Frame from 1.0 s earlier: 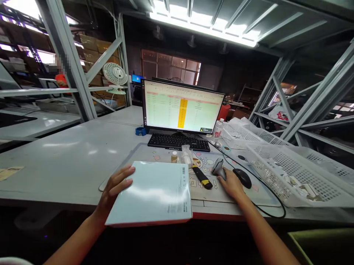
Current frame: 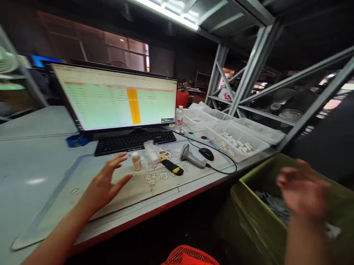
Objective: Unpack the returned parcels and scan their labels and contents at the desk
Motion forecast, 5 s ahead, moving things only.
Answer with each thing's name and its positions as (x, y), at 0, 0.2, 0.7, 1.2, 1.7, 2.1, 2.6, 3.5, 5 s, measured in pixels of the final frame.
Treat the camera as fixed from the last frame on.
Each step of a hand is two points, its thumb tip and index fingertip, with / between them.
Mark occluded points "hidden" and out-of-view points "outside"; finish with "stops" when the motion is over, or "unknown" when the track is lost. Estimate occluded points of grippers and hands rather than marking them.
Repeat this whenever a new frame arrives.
left hand: (131, 174)/(128, 156) (118, 157)/(115, 149) (135, 136)/(134, 135) (155, 133)/(155, 132) (163, 136)/(163, 135) (167, 140)/(167, 136) (167, 141)/(168, 137) (167, 141)/(168, 136) (135, 132)/(138, 134)
right hand: (296, 170)/(276, 154) (227, 148)/(226, 144) (201, 153)/(201, 148) stops

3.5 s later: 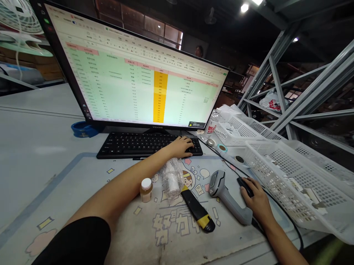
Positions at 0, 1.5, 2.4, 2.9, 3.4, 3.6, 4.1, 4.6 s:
grey barcode scanner: (228, 197) (228, 197) (222, 187) (194, 216) (189, 202) (203, 172) (209, 177) (215, 184)
black computer mouse: (246, 187) (243, 188) (252, 196) (252, 196) (252, 196) (252, 196) (252, 196) (246, 191)
small amber bottle with white cap: (146, 190) (146, 190) (147, 186) (147, 187) (149, 186) (131, 179) stops
left hand: (191, 155)/(193, 147) (154, 149)/(157, 148) (152, 175)/(137, 185) (151, 175)/(135, 187) (146, 170)/(143, 183) (138, 167)/(123, 179) (129, 159)/(112, 175) (130, 159)/(123, 147)
right hand: (242, 186)/(241, 178) (239, 188)/(238, 178) (225, 199)/(227, 185) (199, 240)/(203, 233) (195, 226)/(199, 218) (203, 188)/(204, 181) (212, 175)/(215, 170) (241, 191)/(242, 178)

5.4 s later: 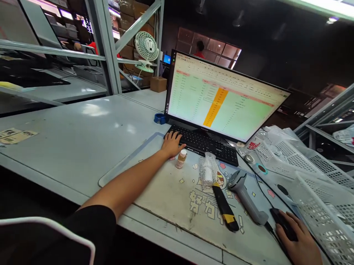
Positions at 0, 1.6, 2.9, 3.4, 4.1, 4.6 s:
left hand: (185, 144)/(181, 136) (184, 144)/(180, 136) (185, 147)/(182, 138) (186, 148)/(185, 139) (186, 147)/(185, 139) (179, 123)/(181, 125)

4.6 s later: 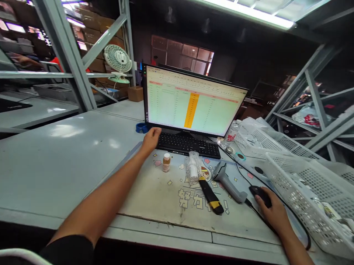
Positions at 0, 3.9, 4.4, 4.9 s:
right hand: (259, 196)/(261, 189) (68, 259)/(77, 211) (85, 241)/(94, 205) (233, 182)/(238, 172)

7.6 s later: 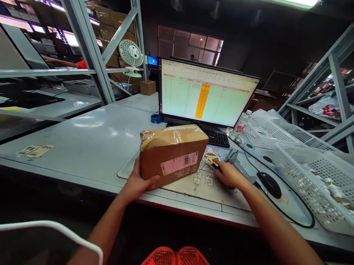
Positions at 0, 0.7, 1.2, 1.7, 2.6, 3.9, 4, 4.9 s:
black and yellow utility knife: (219, 172) (233, 163) (233, 186) (245, 187) (239, 207) (202, 154) (202, 147) (217, 175)
taped brown cardboard parcel: (173, 155) (173, 153) (173, 151) (166, 164) (161, 170) (128, 154) (133, 155) (169, 161)
right hand: (217, 172)/(213, 163) (213, 145)/(219, 154) (214, 176)/(222, 183) (226, 165)/(225, 163) (223, 194)/(213, 177) (202, 155)/(197, 147) (201, 150)/(195, 140) (216, 171)/(212, 163)

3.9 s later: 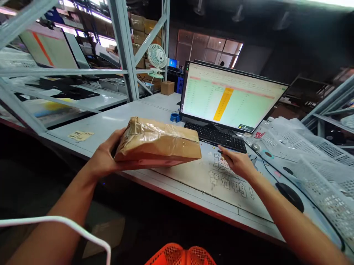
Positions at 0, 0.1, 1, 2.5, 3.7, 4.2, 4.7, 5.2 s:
black and yellow utility knife: (223, 151) (228, 144) (235, 174) (264, 188) stops
taped brown cardboard parcel: (159, 144) (163, 145) (191, 154) (209, 156) (226, 160) (220, 161) (222, 161) hidden
small bottle with white cap: hidden hidden hidden (209, 144) (182, 138) (195, 142) hidden hidden
right hand: (222, 152)/(217, 144) (224, 147)/(218, 136) (234, 170)/(229, 161) (218, 132)/(218, 140) (249, 135)/(245, 141) (234, 133)/(241, 143) (232, 132)/(239, 145) (285, 151)/(265, 137)

